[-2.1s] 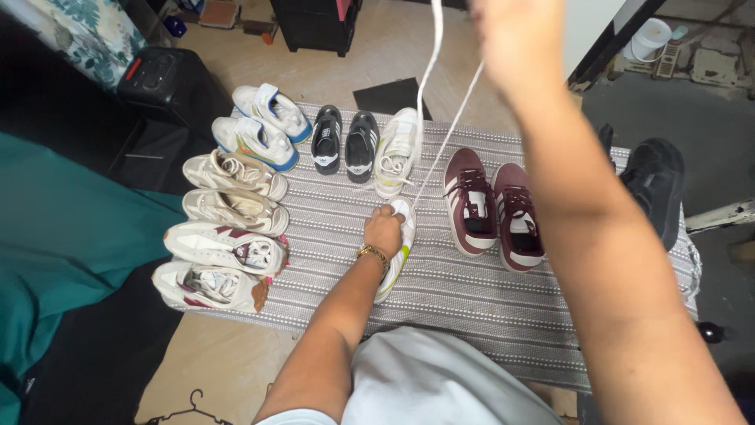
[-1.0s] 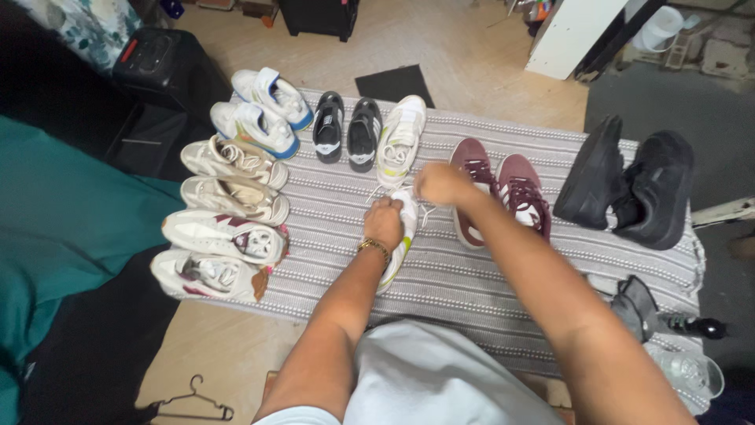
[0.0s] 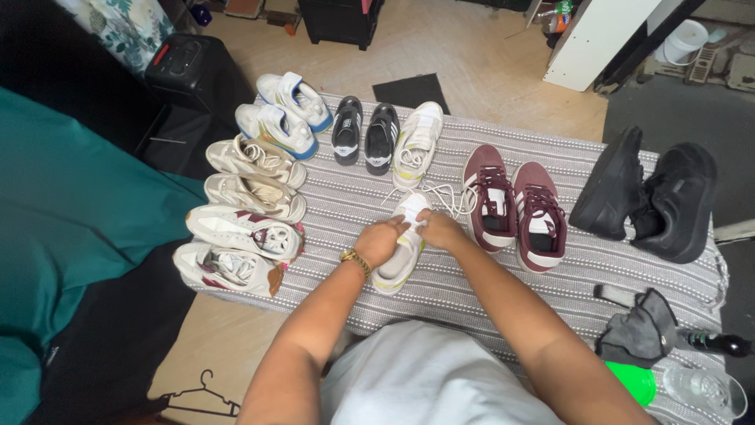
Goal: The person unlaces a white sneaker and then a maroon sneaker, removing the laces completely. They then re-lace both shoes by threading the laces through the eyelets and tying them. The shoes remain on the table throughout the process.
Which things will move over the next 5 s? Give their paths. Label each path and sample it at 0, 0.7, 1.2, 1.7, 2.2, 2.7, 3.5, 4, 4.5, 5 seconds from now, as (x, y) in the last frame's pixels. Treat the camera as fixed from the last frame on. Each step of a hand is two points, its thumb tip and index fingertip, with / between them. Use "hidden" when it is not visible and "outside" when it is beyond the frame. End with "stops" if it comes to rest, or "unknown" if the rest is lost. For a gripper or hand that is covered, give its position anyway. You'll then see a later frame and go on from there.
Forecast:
white shoelace: (444, 197) (427, 201) (411, 183) (415, 162) (401, 244) (391, 244) (389, 255) (389, 246) (386, 249) (461, 158)
left hand: (393, 238)/(409, 223) (395, 220)/(390, 216) (428, 206)/(414, 163) (391, 165)/(402, 159) (396, 238)/(394, 234) (377, 251)/(377, 245) (371, 293)/(360, 266) (380, 248)/(387, 235) (368, 247)/(366, 236) (373, 245)/(370, 247)
right hand: (416, 230)/(418, 220) (425, 234)/(426, 209) (411, 192)/(409, 185) (431, 167)/(433, 161) (397, 258)/(402, 262) (393, 251)/(400, 245) (404, 246)/(403, 245) (398, 253)/(396, 252) (394, 251)/(386, 243) (400, 254)/(410, 230)

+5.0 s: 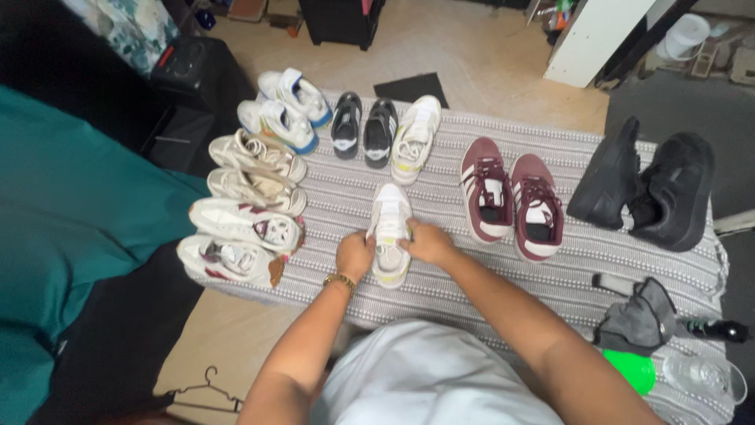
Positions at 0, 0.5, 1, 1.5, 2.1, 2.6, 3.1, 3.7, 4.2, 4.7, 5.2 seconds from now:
white sneaker with lime accents: (390, 234) (439, 192) (469, 118) (471, 110) (473, 125) (464, 149) stops
maroon sneaker with white stripes: (486, 190) (490, 178) (493, 169) (493, 168) (500, 199) (436, 241) (412, 236) (413, 244) (409, 243) (407, 244) (403, 238)
maroon shoelace: (488, 174) (488, 174) (488, 174) (488, 174) (488, 174) (488, 174) (407, 221) (409, 234) (413, 227) (408, 227) (405, 219)
left hand: (372, 236)/(369, 238) (411, 185)/(408, 189) (441, 121)/(441, 121) (443, 130)/(443, 112) (449, 172)/(462, 164) (405, 173)/(410, 166) (403, 242)/(397, 217) (400, 239)/(395, 230) (393, 241)/(393, 238) (397, 236)/(395, 226) (394, 225)/(392, 223)
right hand: (399, 244)/(409, 221) (474, 187)/(488, 167) (477, 200)/(482, 196) (467, 191)/(484, 196) (480, 198)/(490, 204) (419, 239)/(433, 240) (407, 257)/(411, 255) (404, 229)/(401, 224) (430, 186)/(424, 183) (413, 240)/(417, 236) (420, 227)/(418, 220)

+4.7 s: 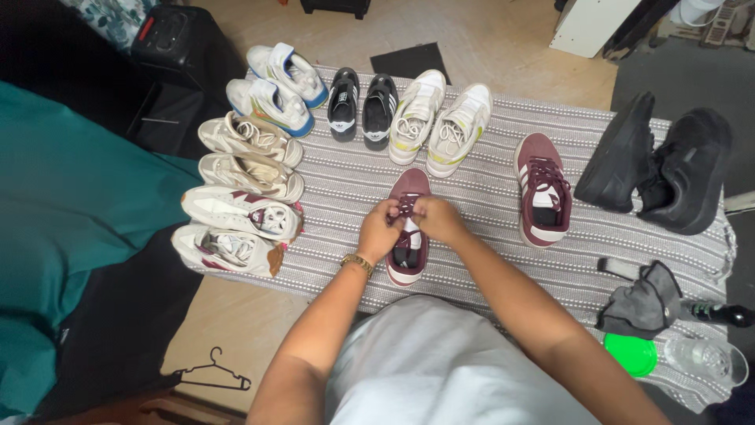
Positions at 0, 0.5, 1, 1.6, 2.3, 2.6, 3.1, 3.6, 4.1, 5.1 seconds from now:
maroon shoelace: (408, 208) (405, 200) (411, 206) (406, 204) (396, 201) (406, 196) (425, 191) (406, 200) (384, 203) (395, 192)
left hand: (398, 219)/(396, 209) (394, 208)/(393, 206) (388, 208)/(386, 206) (342, 179)/(343, 181) (430, 225)/(422, 204) (427, 227)/(420, 214) (429, 204)/(424, 204) (432, 136)/(432, 133) (351, 168)/(354, 162) (400, 218)/(400, 210)
right hand: (414, 222)/(418, 218) (421, 209)/(419, 202) (427, 214)/(426, 207) (426, 214)/(427, 211) (428, 201)/(428, 200) (422, 189)/(423, 186) (428, 212)/(428, 209) (443, 221)/(442, 219) (405, 212)/(398, 202) (416, 200)/(417, 200)

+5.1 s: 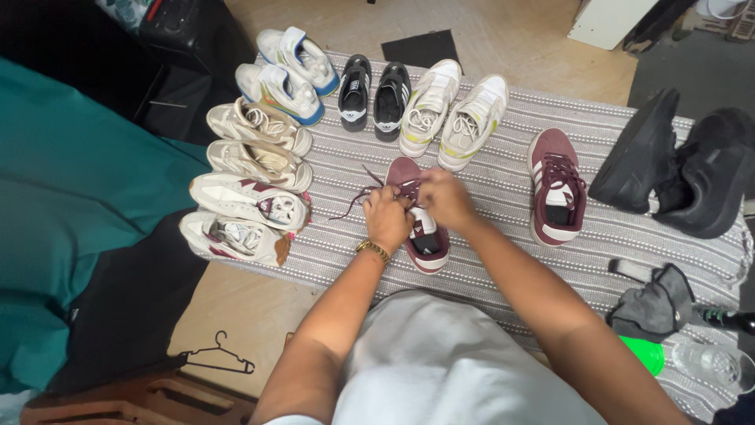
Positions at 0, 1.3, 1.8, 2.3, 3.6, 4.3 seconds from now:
maroon shoelace: (403, 189) (411, 194) (382, 197) (398, 201) (398, 187) (415, 194)
left hand: (408, 216)/(408, 208) (412, 225)/(405, 206) (409, 225)/(406, 208) (407, 228)/(395, 219) (409, 226)/(408, 215) (427, 216)/(426, 208)
right hand: (424, 198)/(425, 199) (412, 175)/(412, 180) (388, 196)/(389, 192) (411, 218)/(412, 210) (387, 117)/(392, 109) (430, 213)/(430, 199)

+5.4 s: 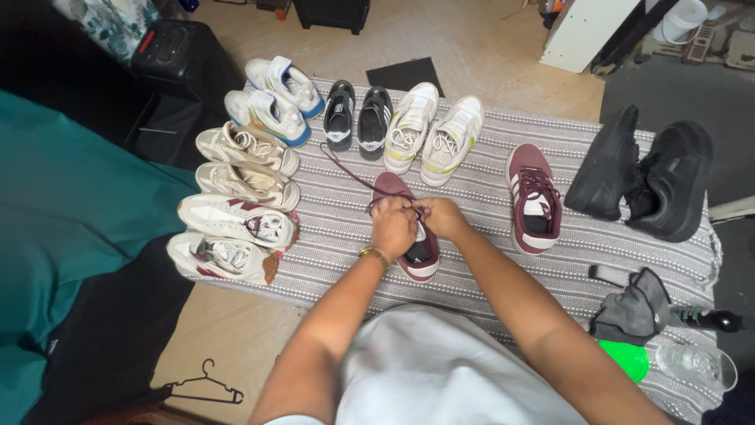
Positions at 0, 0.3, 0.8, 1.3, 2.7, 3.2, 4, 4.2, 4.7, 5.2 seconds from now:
maroon shoelace: (401, 199) (387, 205) (402, 202) (362, 176) (407, 205) (399, 206) (393, 209) (396, 209) (386, 214) (385, 213)
left hand: (415, 222)/(415, 219) (342, 195)/(346, 199) (412, 223)/(409, 213) (432, 191)/(425, 196) (398, 238)/(393, 215) (393, 235)/(381, 214) (382, 232)/(381, 219) stops
right hand: (423, 216)/(411, 204) (420, 218)/(411, 206) (420, 220)/(416, 204) (427, 223)/(427, 217) (416, 57)/(401, 48) (426, 177)/(422, 177) (392, 223)/(391, 215) (410, 200)/(413, 199) (395, 221)/(388, 211) (391, 228)/(387, 213)

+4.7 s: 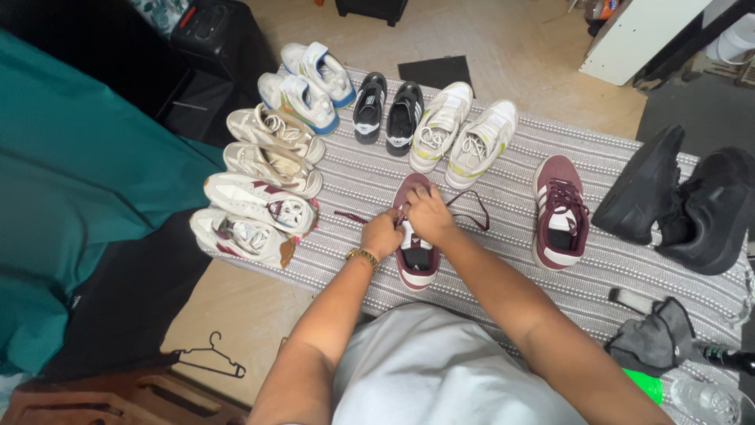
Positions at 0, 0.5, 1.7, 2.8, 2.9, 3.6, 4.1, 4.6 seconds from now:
maroon shoelace: (407, 209) (406, 208) (408, 207) (407, 206) (407, 206) (416, 206) (425, 206) (428, 205)
left hand: (401, 226)/(399, 212) (399, 225)/(400, 211) (400, 226)/(400, 213) (406, 223)/(403, 216) (405, 223)/(403, 215) (405, 220)/(406, 212) (413, 227)/(412, 225) (427, 226)/(429, 220)

